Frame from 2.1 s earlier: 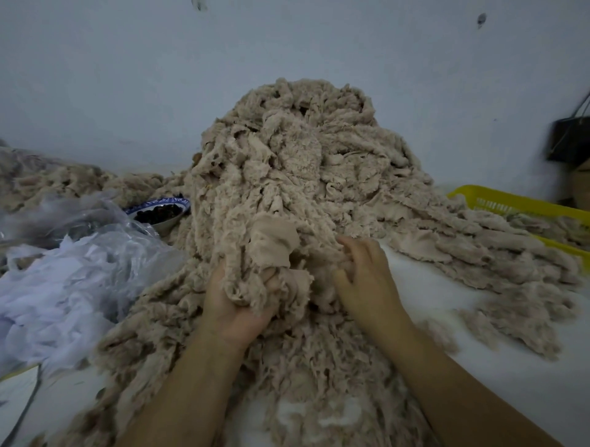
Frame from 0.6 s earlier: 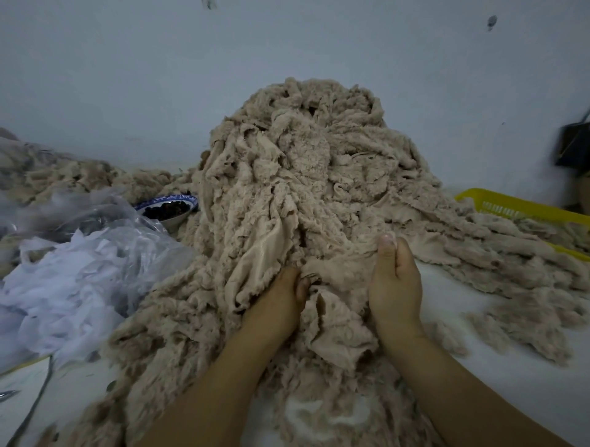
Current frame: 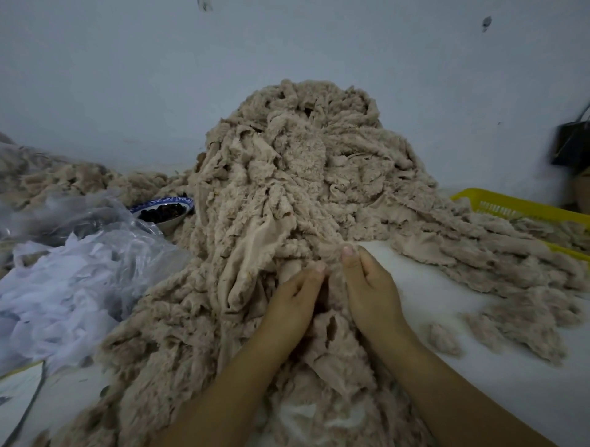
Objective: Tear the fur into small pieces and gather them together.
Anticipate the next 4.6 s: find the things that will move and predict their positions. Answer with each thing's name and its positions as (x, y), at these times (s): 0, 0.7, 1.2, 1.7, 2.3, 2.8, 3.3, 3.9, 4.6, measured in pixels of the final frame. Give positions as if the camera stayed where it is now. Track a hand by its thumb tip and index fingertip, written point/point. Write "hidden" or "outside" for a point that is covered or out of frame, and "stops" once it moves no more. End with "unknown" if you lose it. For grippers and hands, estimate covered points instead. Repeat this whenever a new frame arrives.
beige fur piece: (332, 313) (315, 315) (318, 303) (321, 304) (313, 320) (312, 306) (321, 315) (357, 306) (315, 287)
left hand: (323, 262)/(342, 281) (300, 252)/(322, 257) (281, 243)/(310, 245) (295, 258)/(318, 256) (295, 253)/(312, 258) (289, 261)/(302, 257) (270, 254)/(278, 253) (331, 245)/(348, 275) (295, 254)/(321, 254)
right hand: (347, 245)/(334, 272) (314, 266)/(313, 283) (338, 247)/(345, 241) (338, 245)/(347, 240) (299, 270)/(292, 276) (317, 253)/(307, 257) (372, 229)/(367, 222) (384, 224)/(373, 234) (328, 253)/(327, 239)

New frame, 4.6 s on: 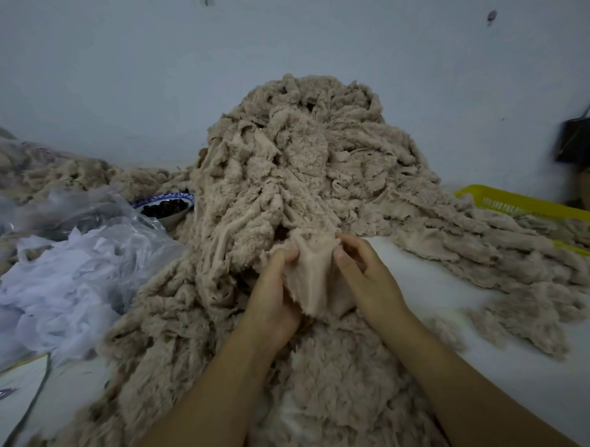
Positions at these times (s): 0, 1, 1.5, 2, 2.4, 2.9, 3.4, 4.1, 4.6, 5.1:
beige fur piece: (318, 281) (327, 280) (328, 284) (326, 291) (346, 290) (297, 293) (294, 281) (331, 293) (311, 270) (486, 159)
left hand: (298, 249)/(323, 248) (296, 240)/(326, 241) (325, 245)/(347, 259) (333, 260)/(339, 261) (344, 254)/(358, 259) (248, 232)/(277, 225) (263, 223)/(277, 210) (327, 253)/(334, 260) (296, 233)/(315, 238) (281, 237)/(304, 239)
right hand: (331, 248)/(330, 233) (361, 226)/(333, 239) (343, 243)/(340, 242) (336, 243)/(333, 264) (373, 232)/(377, 250) (307, 277)/(306, 301) (297, 294)/(302, 300) (337, 249)/(330, 231) (336, 242)/(331, 236) (431, 216)/(379, 220)

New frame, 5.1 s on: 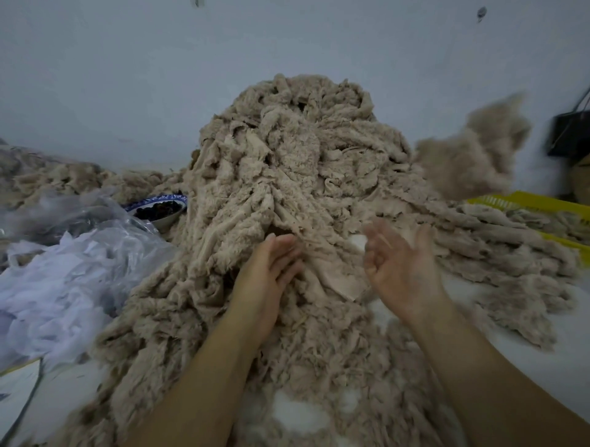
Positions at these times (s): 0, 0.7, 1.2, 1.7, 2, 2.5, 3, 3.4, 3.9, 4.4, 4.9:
beige fur piece: (334, 267) (324, 264) (344, 258) (322, 275) (297, 290) (308, 304) (309, 291) (320, 294) (314, 313) (305, 311) (311, 297)
left hand: (272, 237)/(295, 238) (282, 251)/(267, 243) (247, 241)/(268, 257) (321, 243)/(316, 275) (304, 242)/(313, 252) (315, 241)/(335, 261) (290, 252)/(288, 235) (297, 258)/(304, 242) (304, 250)/(319, 259) (282, 255)/(294, 267) (281, 239)/(304, 250)
right hand: (419, 212)/(369, 217) (351, 228)/(357, 253) (387, 216)/(369, 221) (319, 246)/(321, 279) (324, 267)/(328, 276) (302, 271)/(299, 280) (313, 249)/(321, 273) (327, 252)/(344, 271) (299, 271)/(323, 292) (290, 276)/(309, 304) (325, 257)/(332, 278)

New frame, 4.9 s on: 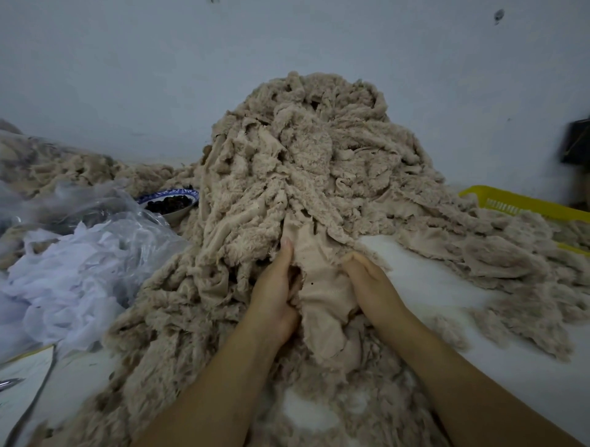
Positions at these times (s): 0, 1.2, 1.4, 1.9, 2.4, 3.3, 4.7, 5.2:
beige fur piece: (323, 295) (347, 283) (354, 279) (338, 269) (347, 269) (349, 254) (308, 259) (334, 295)
left hand: (294, 236)/(316, 248) (293, 223)/(326, 254) (354, 276)/(337, 301) (361, 270)/(364, 285) (337, 295)/(336, 313) (262, 229)/(276, 240) (284, 228)/(308, 234) (337, 283)/(357, 272)
right hand: (338, 256)/(344, 278) (390, 225)/(366, 231) (397, 225)/(372, 232) (341, 237)/(332, 235) (362, 234)/(351, 236) (374, 226)/(360, 234) (327, 268)/(339, 285) (347, 241)/(317, 260)

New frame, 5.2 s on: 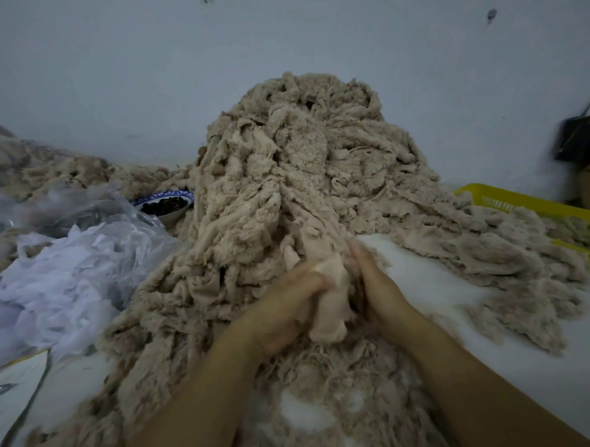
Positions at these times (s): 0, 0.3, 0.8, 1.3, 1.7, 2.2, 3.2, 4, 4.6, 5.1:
beige fur piece: (330, 297) (337, 308) (317, 312) (324, 307) (337, 317) (336, 300) (307, 294) (328, 274) (361, 252) (374, 247)
left hand: (333, 285)/(353, 274) (339, 261)/(353, 281) (300, 240)/(314, 247) (292, 236)/(311, 237) (337, 277)/(354, 254) (296, 246)/(306, 247) (253, 241)/(284, 237) (289, 232)/(311, 234) (328, 252)/(344, 240) (337, 253)/(346, 223)
right hand: (343, 242)/(313, 262) (336, 247)/(330, 261) (310, 258)/(292, 272) (377, 239)/(366, 266) (328, 246)/(317, 268) (349, 243)/(329, 259) (309, 284)/(302, 289) (347, 231)/(325, 236) (375, 225)/(381, 222) (394, 219)/(408, 217)

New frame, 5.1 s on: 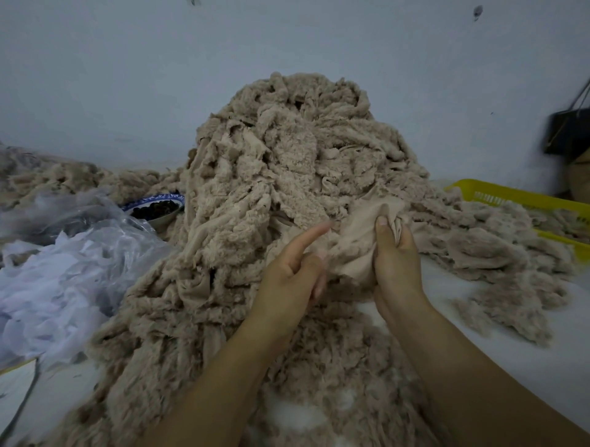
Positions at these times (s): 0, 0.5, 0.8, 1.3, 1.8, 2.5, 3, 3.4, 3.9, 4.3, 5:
beige fur piece: (361, 244) (343, 247) (346, 247) (328, 252) (322, 253) (321, 286) (312, 298) (315, 304) (306, 339) (374, 229) (451, 227)
beige fur piece: hidden hidden hidden hidden hidden hidden hidden hidden (309, 254) (303, 254) (327, 271)
left hand: (323, 251)/(331, 220) (330, 259)/(334, 266) (347, 267)/(357, 272) (283, 244)/(292, 241) (297, 253)/(294, 257) (297, 240)/(304, 248) (276, 243)/(289, 245) (286, 246)/(293, 249) (263, 261)/(269, 261) (265, 244)/(277, 266) (285, 247)/(304, 270)
right hand: (380, 215)/(396, 214) (353, 220)/(352, 212) (353, 222)/(347, 215) (334, 231)/(340, 216) (336, 228)/(343, 216) (303, 253)/(299, 251) (290, 269)/(283, 267) (286, 277)/(280, 281) (262, 316)/(264, 329) (385, 203)/(357, 214) (266, 305)/(292, 322)

